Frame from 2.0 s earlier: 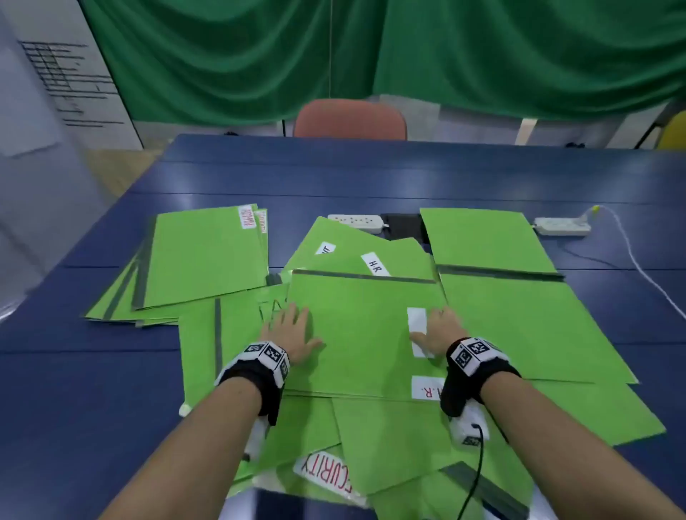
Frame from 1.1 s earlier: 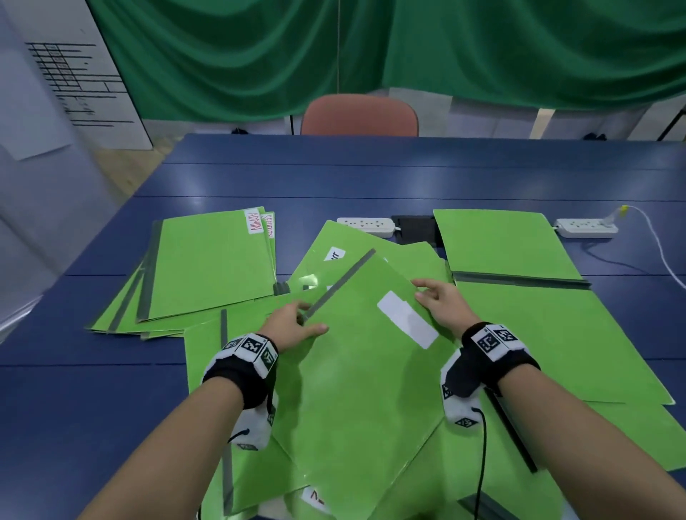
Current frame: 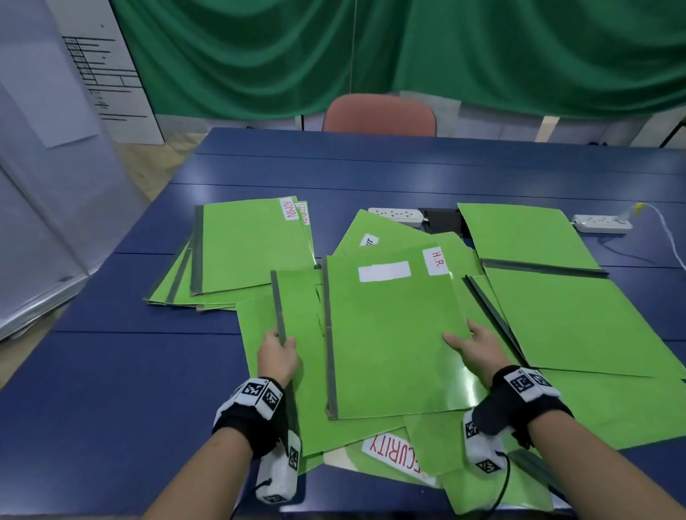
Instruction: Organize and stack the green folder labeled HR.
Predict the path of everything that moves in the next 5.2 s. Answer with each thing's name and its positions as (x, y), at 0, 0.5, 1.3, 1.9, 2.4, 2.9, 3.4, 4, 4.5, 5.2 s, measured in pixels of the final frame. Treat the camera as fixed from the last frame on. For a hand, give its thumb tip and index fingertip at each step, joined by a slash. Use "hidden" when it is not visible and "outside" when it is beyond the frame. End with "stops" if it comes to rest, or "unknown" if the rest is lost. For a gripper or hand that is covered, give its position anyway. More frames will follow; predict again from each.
green folder with red H.R. label and blank sticker: (399, 330) (323, 255) (301, 273) (298, 373) (296, 372) (284, 366) stops
plain bright green folder: (525, 238) (525, 238) (525, 238) (525, 238) (525, 238) (525, 238) (525, 238) (478, 217) (357, 253) (464, 304)
plain green folder with dark spine: hidden (456, 362) (456, 362) (456, 362) (456, 362) (467, 361) (483, 351) (484, 373) stops
left hand: (292, 336)/(276, 330) (270, 258)/(240, 230) (263, 306)/(247, 296) (247, 374)/(217, 370) (317, 359)/(318, 337) (439, 347)/(437, 325) (449, 353)/(445, 318) (439, 296)/(425, 301) (369, 307)/(344, 291) (409, 322)/(394, 301)
right hand: (442, 335)/(466, 319) (382, 272)/(409, 250) (355, 302)/(371, 280) (345, 368)/(362, 341) (393, 348)/(393, 330) (498, 327)/(505, 317) (510, 320)/(518, 316) (500, 302)/(486, 288) (486, 339)/(484, 323) (508, 326)/(518, 313)

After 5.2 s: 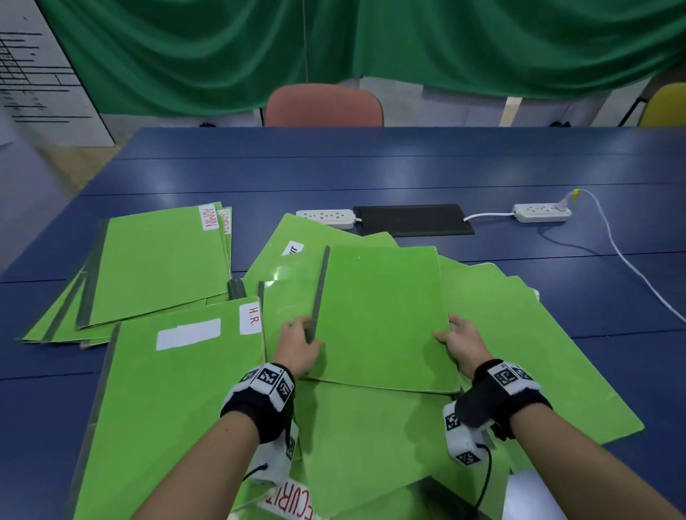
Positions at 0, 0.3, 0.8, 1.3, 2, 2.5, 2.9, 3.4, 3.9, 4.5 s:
plain bright green folder: (383, 316) (350, 289) (209, 392) (205, 408) (172, 408) stops
plain green folder with dark spine: (370, 434) (370, 434) (370, 434) (370, 434) (346, 399) (327, 345) (266, 328) (332, 304) (403, 325) (380, 321)
left hand: (323, 340)/(311, 317) (299, 299)/(272, 293) (147, 396)/(108, 384) (143, 411)/(103, 389) (325, 402)/(314, 358) (285, 309)/(252, 279) (216, 265)/(252, 275) (337, 322)/(325, 302) (355, 343)/(316, 316) (309, 323)/(295, 313)
right hand: (430, 336)/(446, 319) (405, 313)/(419, 291) (246, 396)/(283, 349) (242, 389)/(273, 350) (431, 357)/(448, 350) (402, 321)/(405, 327) (328, 335)/(336, 332) (379, 243)/(347, 256) (434, 300)/(443, 279) (409, 321)/(433, 317)

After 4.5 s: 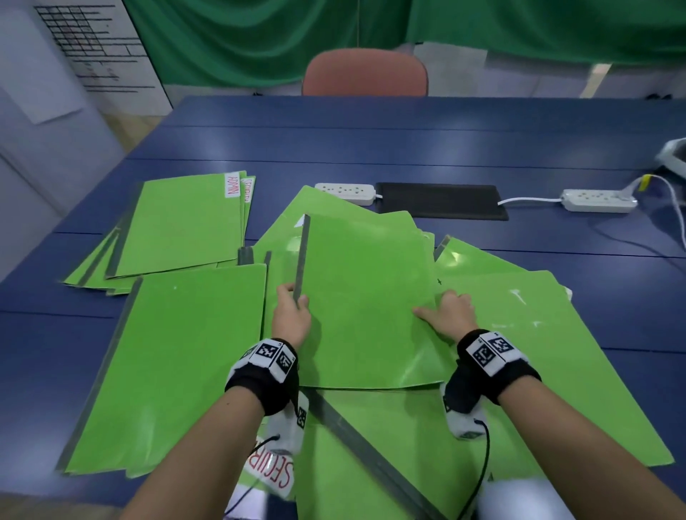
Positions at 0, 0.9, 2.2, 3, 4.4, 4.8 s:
plain green folder with dark spine: (370, 302) (204, 335) (180, 357) (180, 357) hidden hidden
green folder with black SECURITY label: (429, 434) (429, 434) (376, 402) (268, 323) (108, 374) (112, 359)
plain green folder with small white scuff: hidden (259, 306) (259, 306) (259, 306) (259, 306) (274, 335)
left hand: (305, 297)/(294, 285) (145, 321)/(129, 328) (308, 399)/(292, 357) (244, 295)/(204, 291) (153, 336)/(122, 305) (251, 342)/(260, 311)
right hand: (412, 307)/(441, 306) (252, 328)/(288, 311) (387, 343)/(429, 305) (339, 252)/(368, 252) (254, 327)/(280, 307) (346, 321)/(395, 312)

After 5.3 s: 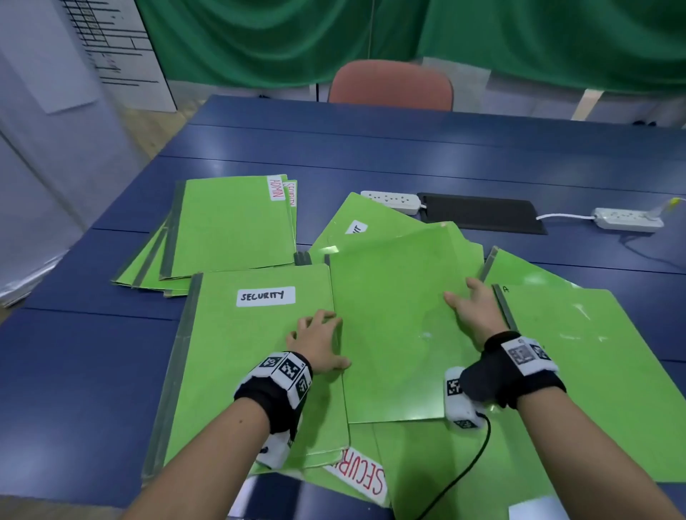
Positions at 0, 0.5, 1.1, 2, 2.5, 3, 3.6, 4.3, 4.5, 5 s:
plain green folder with small white scuff: (399, 327) (386, 306) (249, 370) (246, 277) (361, 272) (450, 313) (437, 319) hidden hidden hidden
green folder with black H.R label: (395, 250) (395, 250) (395, 250) hidden hidden (343, 303) (273, 179) (393, 266) (411, 236) (414, 243)
left hand: (354, 361)/(343, 314) (326, 277)/(299, 269) (222, 343)/(175, 340) (255, 275)/(223, 264) (290, 269)/(297, 276) (335, 319)/(318, 313) (224, 219)/(204, 213) (341, 271)/(314, 259) (355, 247)/(313, 235) (376, 262)/(354, 268)
right hand: (446, 293)/(469, 279) (427, 280)/(450, 270) (316, 341)/(338, 314) (337, 277)/(374, 250) (417, 279)/(460, 263) (487, 321)/(505, 310) (473, 327)/(492, 319) (457, 280)/(487, 265) (462, 270)/(478, 250) (466, 282)/(486, 262)

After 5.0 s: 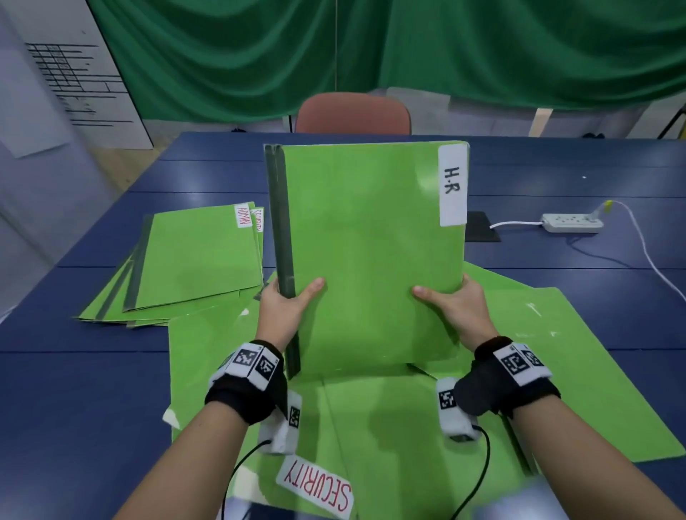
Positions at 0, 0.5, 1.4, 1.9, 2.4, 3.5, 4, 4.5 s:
green folder with black H.R label: (371, 257) (440, 344) (360, 334) (367, 330) (363, 290) (409, 258) (399, 303) (359, 312)
green folder with white scratch marks: (573, 365) (573, 365) (506, 353) (481, 359) (470, 339) hidden hidden hidden
green folder with red ADMIN label: (486, 279) (486, 279) (486, 279) (486, 279) (486, 279) (486, 279) (486, 279) (487, 333)
left hand: (325, 277)/(307, 284) (372, 323)/(355, 310) (311, 336)/(296, 333) (315, 333)/(300, 330) (294, 299)/(290, 303) (362, 276)/(306, 241) (355, 297)/(318, 282) (317, 304)/(294, 302)
right hand: (410, 289)/(432, 269) (486, 334)/(512, 330) (459, 333)/(449, 321) (510, 349)/(571, 349) (533, 325)/(546, 319) (462, 280)/(477, 257) (445, 301)/(469, 271) (486, 341)/(525, 349)

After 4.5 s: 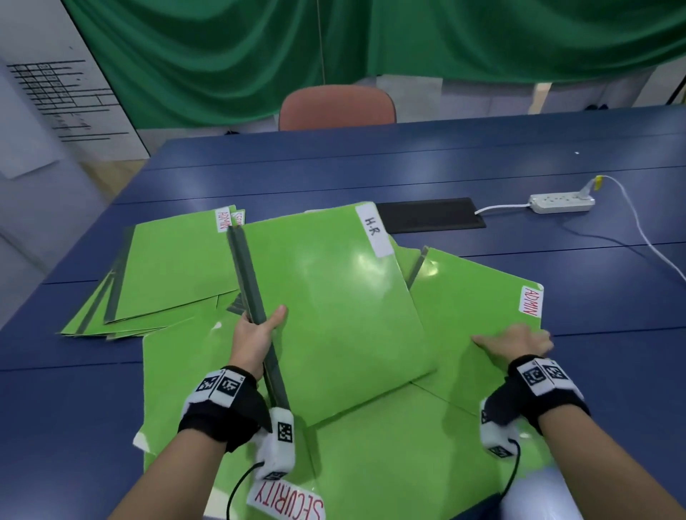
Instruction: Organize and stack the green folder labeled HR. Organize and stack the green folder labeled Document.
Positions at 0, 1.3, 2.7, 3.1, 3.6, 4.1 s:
green folder with black H.R label: (332, 311) (361, 265) (425, 321) (428, 309) (421, 312) (395, 316)
green folder with red ADMIN label: (477, 322) (397, 138) hidden hidden hidden hidden
green folder with DOCUMENT label: (397, 450) (397, 450) (316, 306) (226, 243) (143, 232) (12, 177)
left hand: (287, 306)/(268, 305) (300, 276)/(289, 267) (306, 346)/(281, 339) (193, 324)/(166, 324) (145, 321)/(123, 323) (91, 288)/(79, 290)
right hand: (468, 332)/(511, 337) (461, 214)/(425, 228) (458, 329)/(468, 327) (460, 317)/(474, 318) (452, 321)/(462, 320) (423, 325)/(460, 324)

